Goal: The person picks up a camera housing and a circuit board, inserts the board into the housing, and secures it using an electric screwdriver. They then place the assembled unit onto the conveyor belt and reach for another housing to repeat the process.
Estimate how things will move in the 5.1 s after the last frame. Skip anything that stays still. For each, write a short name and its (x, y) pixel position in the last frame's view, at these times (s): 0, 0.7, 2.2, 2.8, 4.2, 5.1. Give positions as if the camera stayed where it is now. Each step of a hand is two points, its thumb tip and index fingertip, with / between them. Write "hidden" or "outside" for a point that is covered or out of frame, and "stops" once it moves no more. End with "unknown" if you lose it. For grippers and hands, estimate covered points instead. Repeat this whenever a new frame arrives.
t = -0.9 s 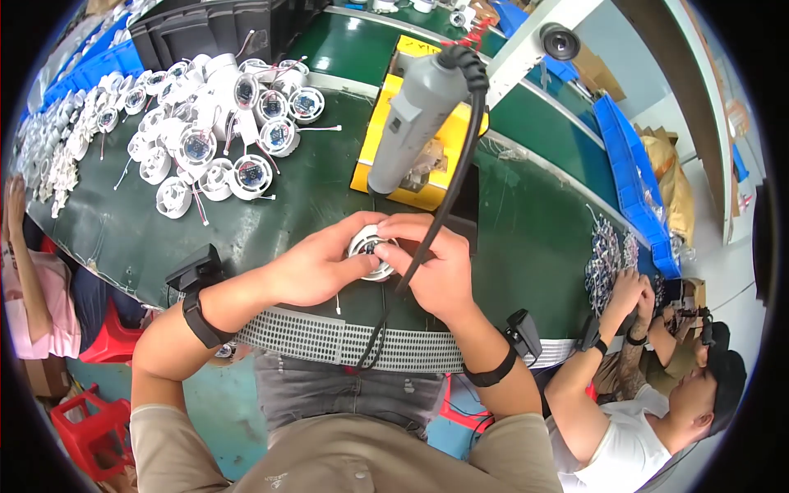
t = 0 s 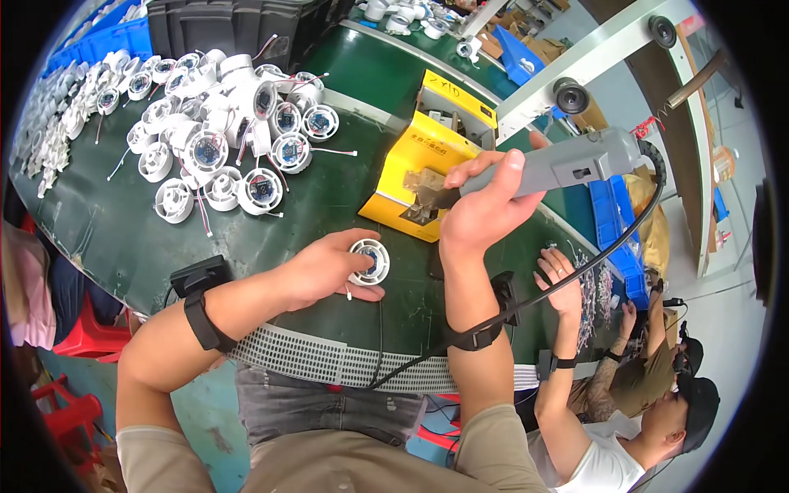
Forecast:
grey electric screwdriver: (555, 166) (523, 227) (448, 172) stops
white round camera housing with circuit board: hidden (552, 266) hidden (540, 242) (391, 257) (398, 283)
left hand: (371, 262)/(377, 243) (369, 254)/(381, 243) (295, 174)/(308, 131) (355, 268)/(363, 262) (364, 253)/(393, 218) (392, 299)/(413, 245)
right hand: (518, 151)/(528, 131) (481, 222)/(491, 183) (540, 235)/(565, 230) (532, 259)/(542, 257) (415, 284)/(427, 281) (402, 303)/(410, 282)

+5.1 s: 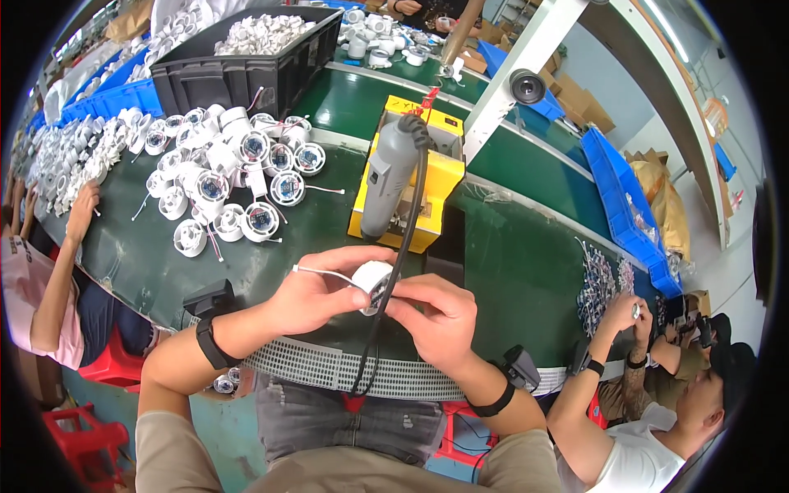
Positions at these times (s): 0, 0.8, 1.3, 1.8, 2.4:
left hand: (369, 300)/(390, 253) (364, 279)/(387, 281) (362, 272)/(388, 254) (368, 282)/(391, 261) (370, 286)/(381, 263)
right hand: (386, 308)/(390, 287) (382, 303)/(383, 283) (394, 294)/(399, 275) (389, 293)/(397, 280) (394, 253)/(425, 214)

